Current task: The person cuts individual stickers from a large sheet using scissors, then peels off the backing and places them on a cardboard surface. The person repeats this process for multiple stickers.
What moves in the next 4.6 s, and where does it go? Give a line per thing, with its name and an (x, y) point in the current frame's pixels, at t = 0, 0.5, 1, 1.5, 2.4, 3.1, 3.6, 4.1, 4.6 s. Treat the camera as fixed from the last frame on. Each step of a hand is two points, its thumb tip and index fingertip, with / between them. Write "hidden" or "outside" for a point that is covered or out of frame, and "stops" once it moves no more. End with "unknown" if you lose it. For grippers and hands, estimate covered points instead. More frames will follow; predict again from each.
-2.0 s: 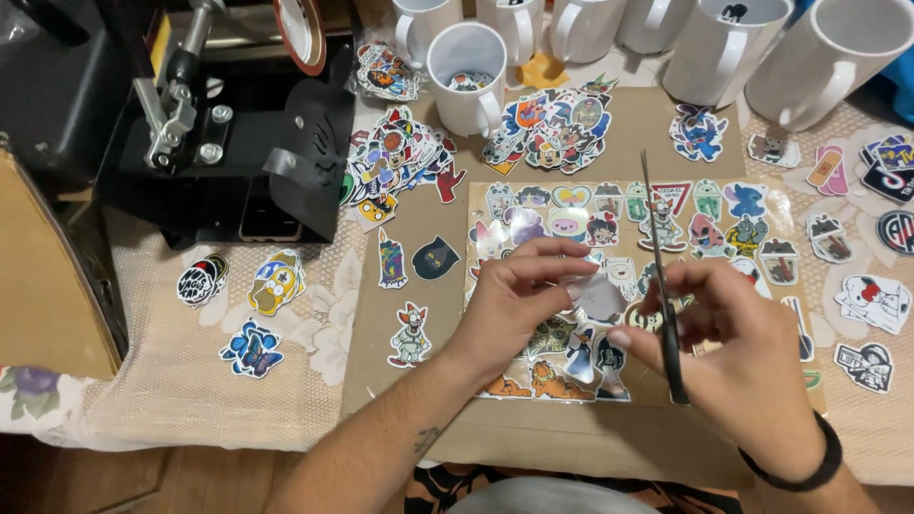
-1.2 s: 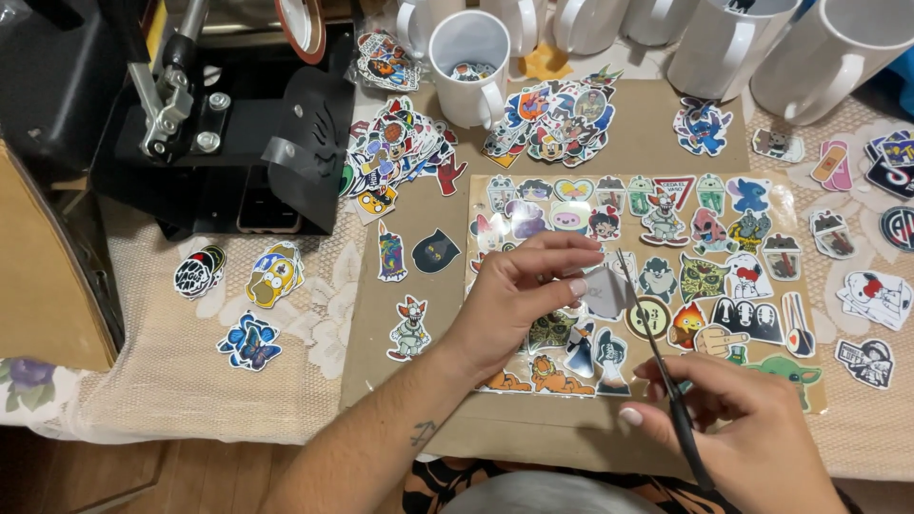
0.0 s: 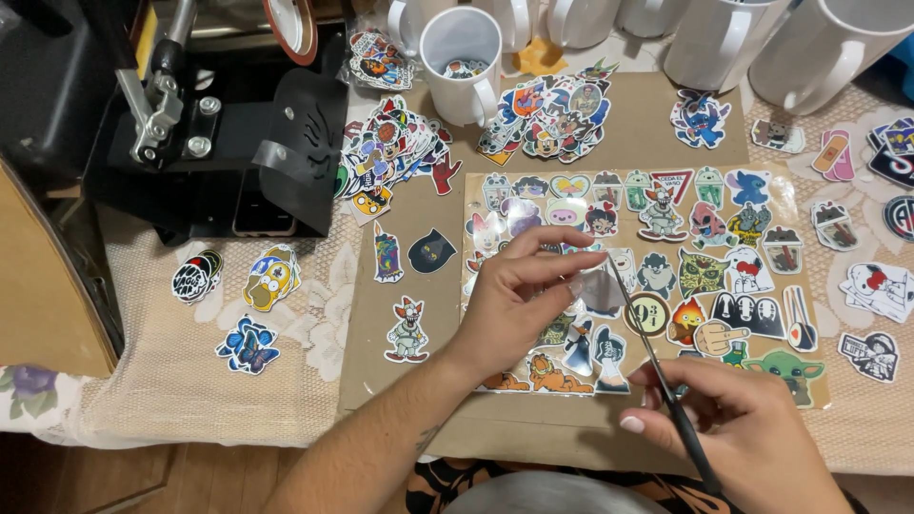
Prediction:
black-handled scissors: (664, 385) (660, 382) (727, 333) (679, 288) (673, 281) (626, 358) (621, 350) (638, 378) (642, 374)
Betty Boop sticker: (598, 288) (596, 288) (603, 297) (605, 304) (609, 319) hidden hidden (600, 318) (600, 318)
left hand: (574, 283)/(601, 258) (581, 282)/(600, 260) (585, 287)/(603, 268) (587, 293)/(608, 280) (603, 303)/(609, 301) (586, 304)/(600, 293) (585, 299)/(593, 288) (565, 281)/(586, 219) (592, 315)/(595, 230)
right hand: (626, 420)/(642, 407) (623, 412)/(649, 402) (668, 360)/(687, 353) (632, 304)/(652, 291) (631, 309)/(649, 298) (589, 399)/(616, 355) (579, 382)/(616, 357) (601, 429)/(619, 410) (629, 433)/(620, 418)

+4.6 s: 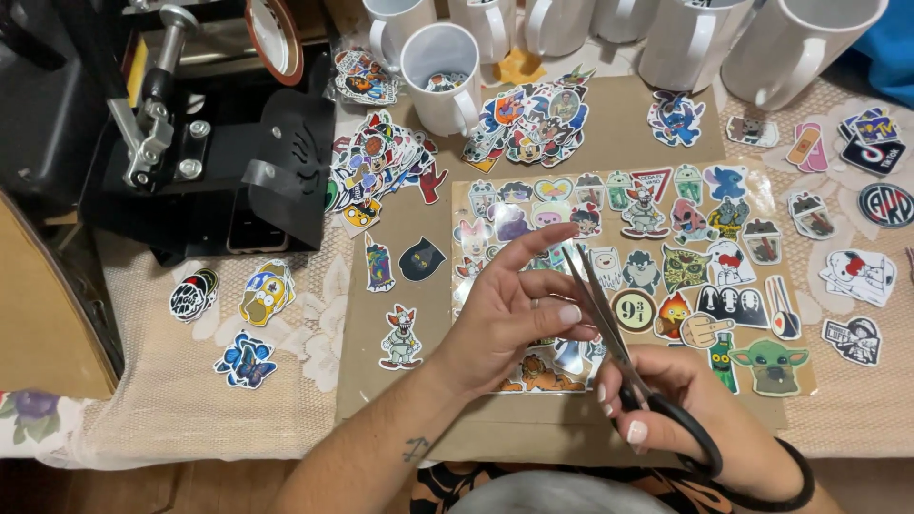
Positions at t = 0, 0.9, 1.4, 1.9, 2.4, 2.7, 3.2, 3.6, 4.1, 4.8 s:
black-handled scissors: (628, 368) outside hidden hidden hidden hidden hidden hidden hidden hidden
Betty Boop sticker: (589, 316) (589, 316) (587, 320) (614, 329) (631, 350) (629, 362) (629, 362) (624, 360) (613, 347) (577, 294)
left hand: (576, 312)/(577, 231) (529, 256)/(515, 209) (532, 255)/(519, 209) (547, 284)/(544, 223) (552, 353)/(567, 313) (562, 357)/(576, 320) (590, 355)/(589, 325) (582, 357)/(590, 312) (595, 335)/(546, 236) (555, 291)/(523, 220)
right hand: (618, 427)/(610, 412) outside (593, 336)/(577, 310) (630, 333)/(628, 338) (667, 408)/(644, 376) (690, 420)/(645, 384) (691, 425)/(643, 386) (666, 470)/(640, 387) (627, 348)/(648, 335) (646, 229)/(650, 193)

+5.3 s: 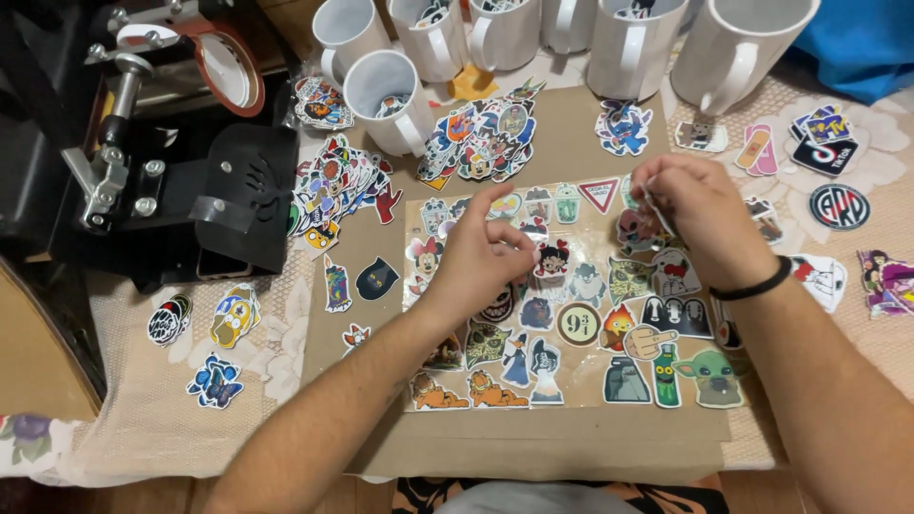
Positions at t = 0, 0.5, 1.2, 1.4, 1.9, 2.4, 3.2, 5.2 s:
Betty Boop sticker: (551, 258) (558, 233) (561, 233) (563, 231) (564, 235) (535, 232) stops
white cartoon mouse sticker: (650, 211) (626, 250) (613, 279) (609, 279) (613, 279) (624, 239) (585, 369) (582, 328)
left hand: (533, 253)/(511, 186) (540, 229)/(509, 173) (547, 226)/(501, 165) (548, 230)/(503, 157) (555, 232)/(535, 141) (545, 259)/(552, 231) (488, 375)/(506, 354) (535, 397)/(538, 386)
right hand: (652, 185)/(632, 194) (603, 207)/(590, 207) (599, 246)/(580, 237) (600, 248)/(583, 244) (597, 232)/(582, 225) (604, 214)/(594, 192) (609, 400)/(588, 400) unknown

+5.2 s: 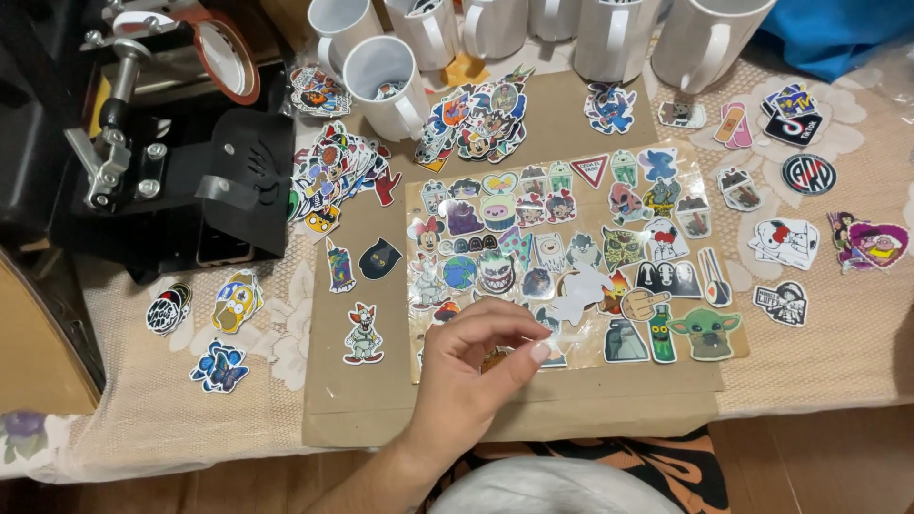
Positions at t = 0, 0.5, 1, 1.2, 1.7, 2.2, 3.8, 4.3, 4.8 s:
black-handled scissors: hidden hidden hidden (679, 431) (631, 410) (639, 398) hidden hidden (899, 237)
white cartoon mouse sticker: (580, 293) (580, 293) (580, 293) (580, 293) (580, 293) (580, 293) (592, 270) stops
left hand: (545, 348)/(547, 339) (571, 349)/(569, 336) (576, 347)/(575, 337) (592, 356)/(593, 350) (580, 343)/(586, 337) (577, 335)/(586, 324) (564, 349)/(592, 276) (571, 352)/(594, 277) (567, 314)/(572, 262)

